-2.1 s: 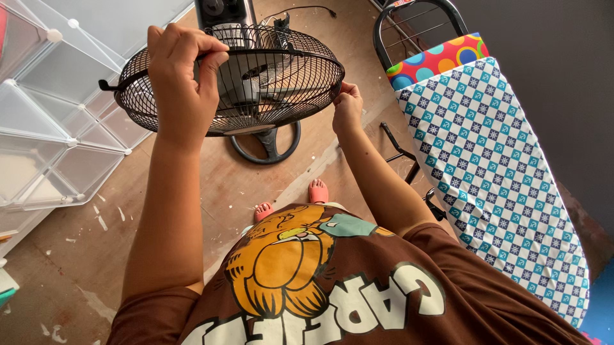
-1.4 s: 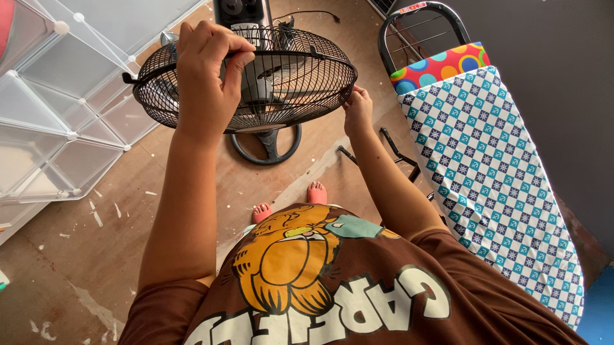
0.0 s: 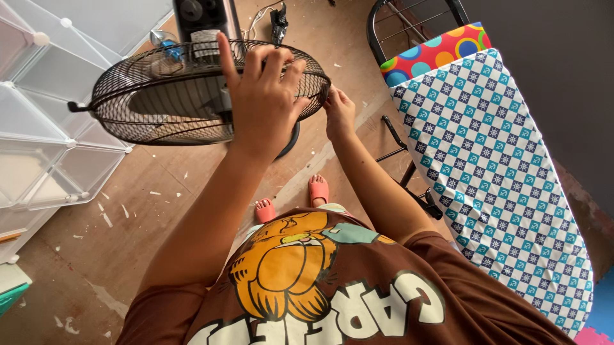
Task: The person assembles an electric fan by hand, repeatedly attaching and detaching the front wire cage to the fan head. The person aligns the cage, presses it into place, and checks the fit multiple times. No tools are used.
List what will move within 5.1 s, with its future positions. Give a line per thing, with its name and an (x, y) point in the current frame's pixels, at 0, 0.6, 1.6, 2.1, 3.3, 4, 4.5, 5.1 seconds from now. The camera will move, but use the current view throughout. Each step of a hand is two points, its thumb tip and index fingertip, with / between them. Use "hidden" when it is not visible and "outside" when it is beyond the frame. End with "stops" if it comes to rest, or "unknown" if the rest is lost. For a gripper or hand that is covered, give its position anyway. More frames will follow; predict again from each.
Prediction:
black pedestal fan with wire cage: (209, 93) (211, 99) (210, 99) (208, 100) (209, 100) (225, 100) (214, 112) (196, 135)
left hand: (309, 99)/(301, 62) (305, 102)/(302, 82) (306, 102)/(305, 80) (310, 103)/(306, 80) (310, 104)/(302, 76) (316, 96)/(309, 30) (314, 108)/(300, 52) (215, 162)/(123, 124)
right hand: (333, 87)/(325, 85) (325, 90)/(320, 92) (325, 89)/(316, 97) (336, 95)/(324, 100) (324, 102)/(330, 100) (317, 88)/(317, 75) (309, 83)/(313, 80) (296, 100)/(300, 98)

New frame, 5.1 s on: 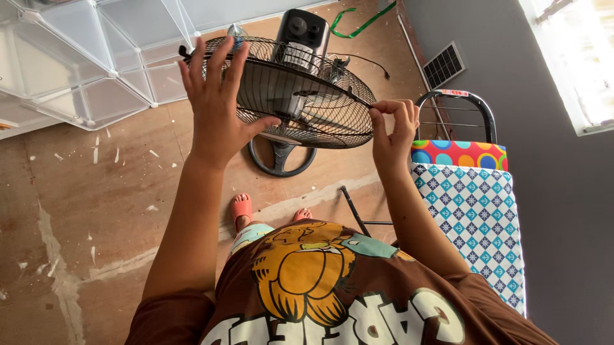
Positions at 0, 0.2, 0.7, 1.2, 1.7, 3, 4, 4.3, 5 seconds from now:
black pedestal fan with wire cage: (283, 94) (275, 93) (275, 87) (270, 85) (277, 88) (264, 92) (255, 93) (255, 94) (285, 100)
left hand: (285, 124)/(245, 49) (279, 124)/(243, 52) (289, 122)/(256, 55) (238, 90)/(215, 45) (210, 71)/(197, 52) (209, 79)/(189, 53) (209, 83)/(199, 68) (206, 85)/(196, 73) (216, 85)/(241, 70)
right hand: (373, 110)/(377, 110) (368, 111)/(374, 109) (293, 85)/(298, 72) (283, 69)/(285, 66) (294, 76)/(294, 75) (229, 79)/(211, 69) (254, 101)/(216, 79) (231, 90)/(231, 84) (231, 85)/(235, 82)

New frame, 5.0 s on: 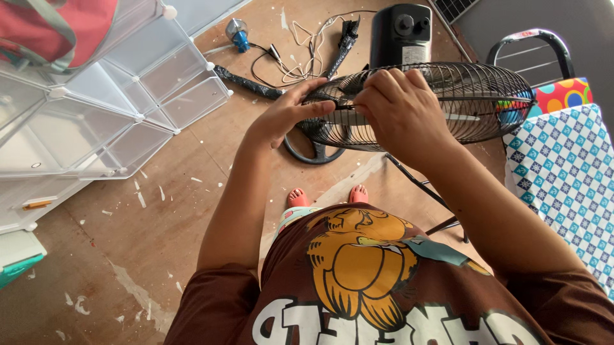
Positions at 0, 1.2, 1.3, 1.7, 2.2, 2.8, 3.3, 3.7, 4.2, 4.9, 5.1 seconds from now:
black pedestal fan with wire cage: (414, 105) (422, 110) (416, 107) (421, 109) (432, 117) (449, 118) (454, 117) (452, 121) (445, 115) (434, 106) (430, 108)
left hand: (330, 110)/(326, 81) (282, 123)/(281, 113) (290, 129)/(288, 119) (306, 132)/(304, 123) (319, 136)/(317, 127) (321, 136)/(323, 132) (324, 135)/(327, 132) (311, 137)/(325, 136) (322, 133)/(324, 124) (321, 143)/(318, 117) (319, 127)/(315, 117)
right hand: (357, 106)/(361, 102) (364, 108)/(367, 101) (365, 107)/(367, 104) (370, 112)/(374, 109) (335, 129)/(332, 116) (353, 128)/(357, 126) (346, 129)/(352, 126) (342, 135)/(346, 129) (330, 122)/(334, 114) (321, 109)/(327, 100) (318, 109)/(324, 98)

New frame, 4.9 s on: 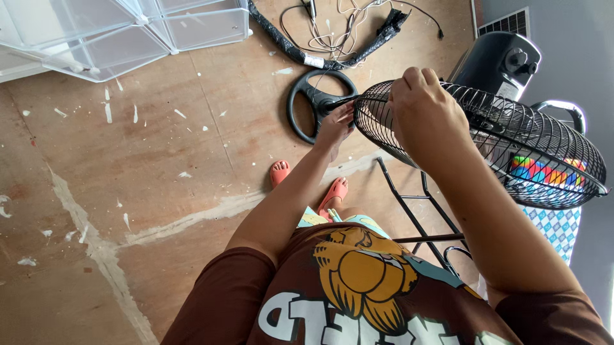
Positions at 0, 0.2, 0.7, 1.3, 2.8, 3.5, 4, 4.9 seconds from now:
black pedestal fan with wire cage: (479, 142) (476, 142) (467, 134) (462, 129) (450, 115) (446, 131) (445, 122) (456, 94)
left hand: (348, 131)/(355, 104) (357, 116)/(353, 102) (347, 101)/(347, 97) (340, 96)/(350, 94) (403, 165)/(415, 133) (355, 97)/(344, 55) (343, 77)/(340, 71) (355, 37)/(334, 48)
right hand: (392, 106)/(400, 99) (390, 106)/(399, 97) (393, 98)/(391, 87) (383, 95)/(380, 74) (439, 115)/(460, 87) (564, 180)/(579, 171) (535, 168)/(519, 165) (563, 131)/(541, 134)

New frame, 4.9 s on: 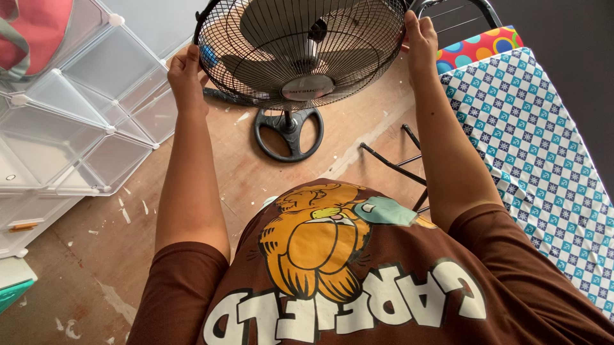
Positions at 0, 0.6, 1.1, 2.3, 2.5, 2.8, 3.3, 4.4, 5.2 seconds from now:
black pedestal fan with wire cage: (301, 40) (303, 36) (303, 47) (314, 36) (314, 35) (315, 35) (313, 35) (312, 42) (312, 42)
left hand: (193, 45)/(195, 62) (194, 46)/(197, 62) (198, 71)/(193, 68) (358, 70)/outside (354, 65)/outside (359, 64)/outside (360, 59)/outside (357, 62)/outside (355, 63)/outside
right hand: (413, 15)/(408, 29) (412, 11)/(408, 25) (410, 33)/(404, 43) (370, 11)/outside (368, 7)/outside (372, 6)/outside (375, 0)/outside outside/(373, 0) outside

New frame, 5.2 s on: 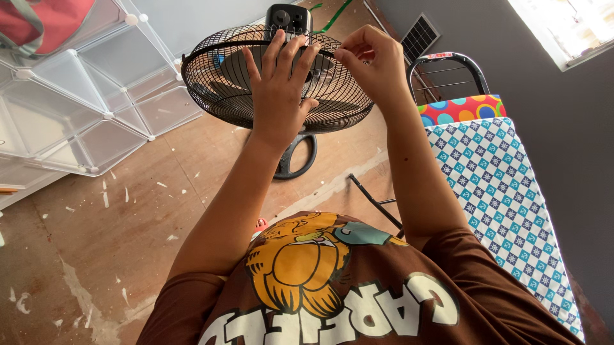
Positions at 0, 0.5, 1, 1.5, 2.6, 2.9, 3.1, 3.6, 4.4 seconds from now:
black pedestal fan with wire cage: (279, 80) (283, 79) (285, 82) (296, 89) (288, 93) (286, 92) (287, 89) (305, 87) (300, 95)
left hand: (320, 103)/(319, 46) (321, 103)/(320, 47) (324, 106)/(315, 54) (358, 131)/(349, 80) (364, 133)/(355, 80) (366, 132)/(355, 77) (368, 128)/(356, 73) (360, 125)/(349, 76) (322, 140)/(286, 66)
right hand: (337, 52)/(346, 49) (353, 49)/(355, 49) (383, 108)/(381, 92) (386, 116)/(378, 111) (382, 121)/(372, 124) (381, 124)/(370, 125) (383, 124)/(371, 125) (404, 98)/(410, 85) (358, 120)/(380, 82)

